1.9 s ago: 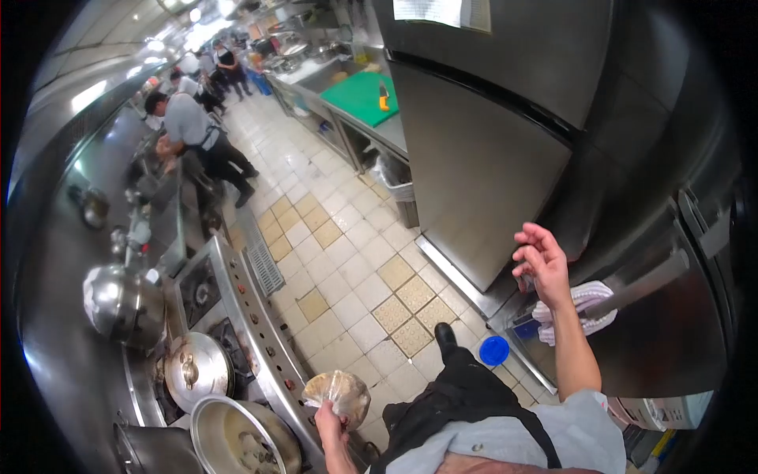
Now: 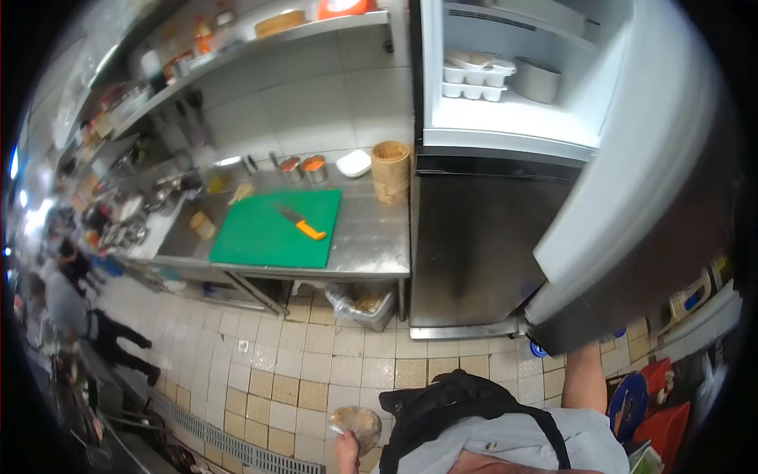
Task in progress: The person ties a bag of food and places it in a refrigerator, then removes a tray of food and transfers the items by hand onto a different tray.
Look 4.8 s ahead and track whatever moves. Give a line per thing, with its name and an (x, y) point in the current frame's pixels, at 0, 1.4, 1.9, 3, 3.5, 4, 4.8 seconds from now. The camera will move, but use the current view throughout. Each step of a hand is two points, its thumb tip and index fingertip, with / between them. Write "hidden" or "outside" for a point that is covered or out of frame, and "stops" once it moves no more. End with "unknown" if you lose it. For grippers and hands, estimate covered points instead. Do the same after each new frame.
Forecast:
clear plastic bag of food: (354, 429) (557, 106) (553, 98) stops
freezer door: (634, 196) (664, 194) stops
deep steel pan of rolls: (521, 14) (521, 14) (521, 14) outside hidden hidden (192, 117)
left hand: (348, 431)/(350, 436) (578, 62)/(580, 73) (588, 18)/outside (537, 9)/outside unknown
right hand: (589, 268)/(581, 266) (678, 328)/(675, 331) (680, 347)/(679, 332) (636, 298)/(627, 285) unknown

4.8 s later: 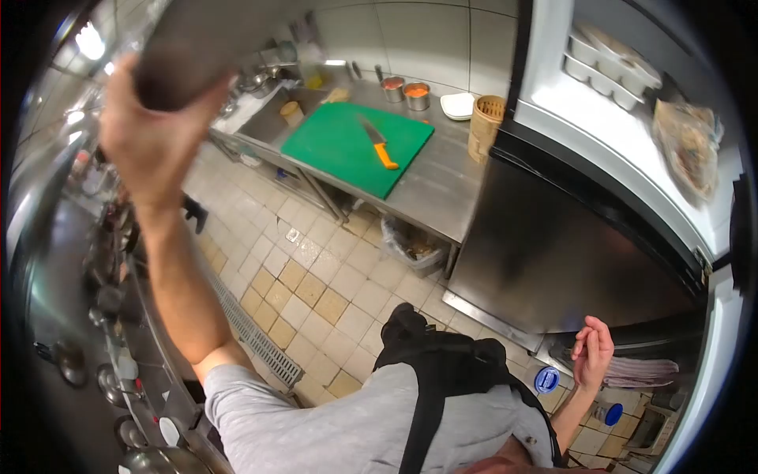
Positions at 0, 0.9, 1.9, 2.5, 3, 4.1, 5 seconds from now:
deep steel pan of rolls: (207, 41) (321, 134) hidden hidden hidden hidden hidden
left hand: (219, 72)/(160, 54) (314, 161)/(309, 149) (400, 187)/(401, 182) (567, 414)/(572, 411) unknown
right hand: (594, 330)/(590, 317) (483, 244)/(480, 245) (488, 387)/(488, 380) outside outside outside outside

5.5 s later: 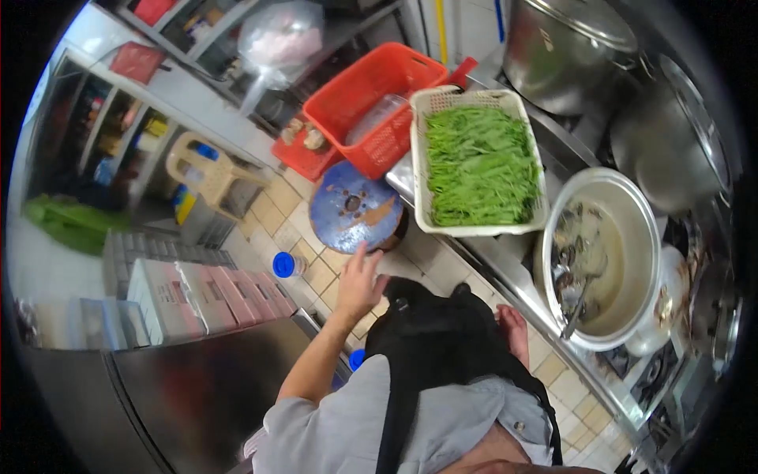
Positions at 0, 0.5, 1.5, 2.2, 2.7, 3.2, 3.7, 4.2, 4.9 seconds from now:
shallow steel tray lined with plastic: (377, 121) (377, 121) (390, 116) hidden hidden (683, 348) (642, 460) outside outside
left hand: (385, 275)/(378, 251) (339, 103)/(333, 101) (362, 117)/(357, 119) unknown
right hand: (505, 309)/(499, 307) (502, 286)/(498, 288) (450, 281)/(455, 280) unknown

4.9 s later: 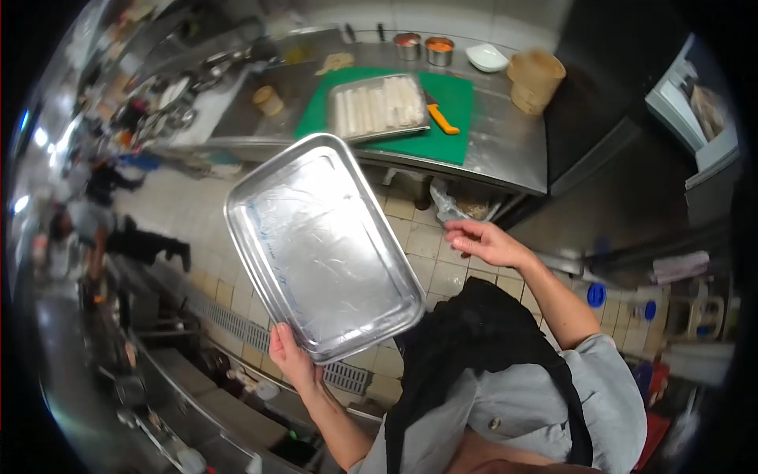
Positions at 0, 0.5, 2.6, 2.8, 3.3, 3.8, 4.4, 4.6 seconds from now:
freezer door: (722, 201) (722, 201) hidden (703, 172) hidden hidden hidden hidden
deep steel pan of rolls: (378, 107) (378, 107) (378, 107) (378, 107) (378, 107) (375, 107) (398, 117) (430, 131)
shallow steel tray lined with plastic: (323, 249) (278, 214) (291, 76) (270, 83) (257, 106) (286, 99) (339, 98) (349, 104)
left hand: (282, 326)/(292, 326) (237, 268)/(245, 265) (250, 97)/(250, 99) (232, 101)/(233, 107) (228, 126)/(232, 129) (244, 102)/(251, 106) (296, 76)/(300, 80) (313, 75)/(315, 78)
right hand: (458, 241)/(448, 228) (473, 162)/(476, 150) (715, 246)/(724, 236) (689, 160)/(696, 159) (627, 101)/(630, 90) (423, 108)/(430, 106) (447, 128)/(452, 132) (478, 149)/(480, 156)

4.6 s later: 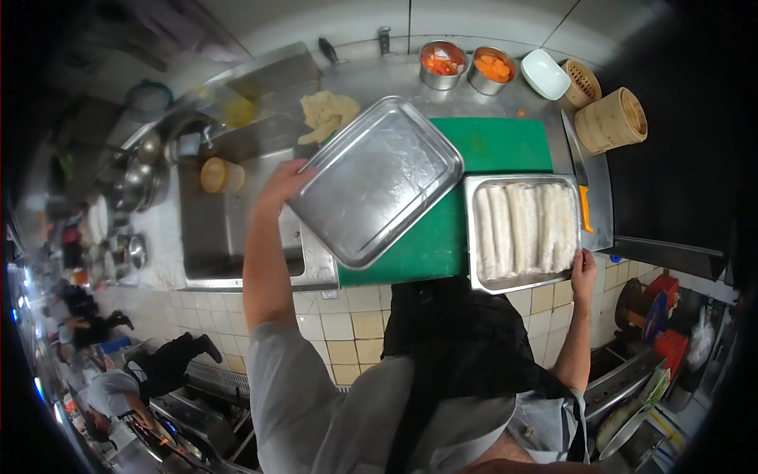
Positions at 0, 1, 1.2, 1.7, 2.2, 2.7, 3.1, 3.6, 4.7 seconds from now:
deep steel pan of rolls: (523, 231) (541, 200) (542, 199) (542, 191) stops
shallow steel tray lined with plastic: (374, 181) (396, 175) stops
pair of white rolls: hidden (523, 207) (523, 185) (544, 174) (378, 198) (343, 186) (352, 182) (334, 179) (333, 195)
plastic-wrapped bundle of white rolls: (557, 226) (557, 226) (557, 226) (557, 226) (557, 226) (557, 226) (557, 226) (557, 226) (564, 192)
left hand: (313, 170)/(314, 167) (543, 241)/(517, 212) (553, 221)/(521, 189) (553, 204)/(539, 162) (402, 202)/(361, 172) (350, 189)/(309, 179) (349, 191)/(312, 182) (361, 190)/(327, 173) (577, 168)/(560, 152)
right hand: (578, 251)/(576, 251) (595, 211)/(591, 208) (595, 219)/(589, 214) (597, 228)/(599, 216) (618, 243)/(621, 231) (591, 224)/(592, 211) (585, 210)/(586, 199) (602, 221)/(603, 211) (595, 211)/(592, 202)

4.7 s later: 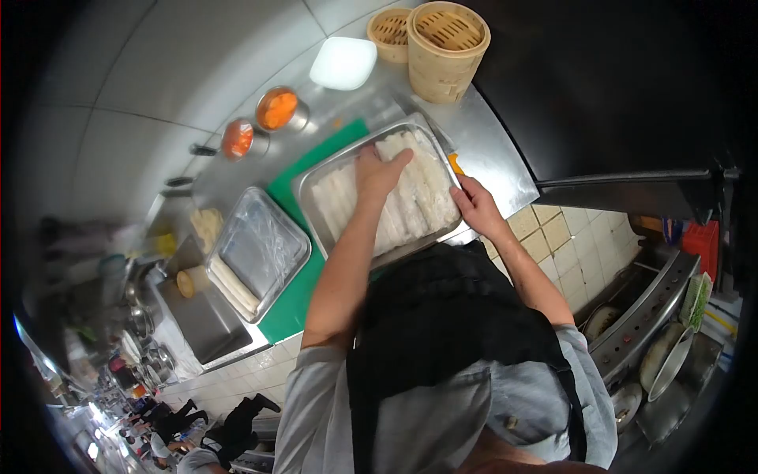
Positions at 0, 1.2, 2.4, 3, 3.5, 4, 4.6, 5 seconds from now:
deep steel pan of rolls: (379, 196) (389, 195) (389, 195) (389, 195) (389, 195) (386, 197) (454, 169) (432, 206)
knife with orange handle: (454, 161) (458, 171) (488, 123) (308, 51) (249, 93) stops
plastic-wrapped bundle of white rolls: (417, 180) (288, 213) (357, 208) (346, 207) (352, 209) (369, 203) (378, 200) (348, 285)
left hand: (405, 153)/(384, 144) (258, 213)/(268, 187) (342, 200)/(339, 190) (338, 201)/(334, 189) (341, 200)/(340, 189) (365, 190)/(353, 181) (359, 188)/(353, 174) (329, 283)/(315, 263)
right hand: (455, 189)/(451, 176) (478, 195)/(477, 177) (531, 170)/(498, 128) (299, 35)/(281, 42) (308, 78)/(283, 52) (445, 176)/(448, 161) (514, 166)/(517, 145) (407, 267)/(404, 229)

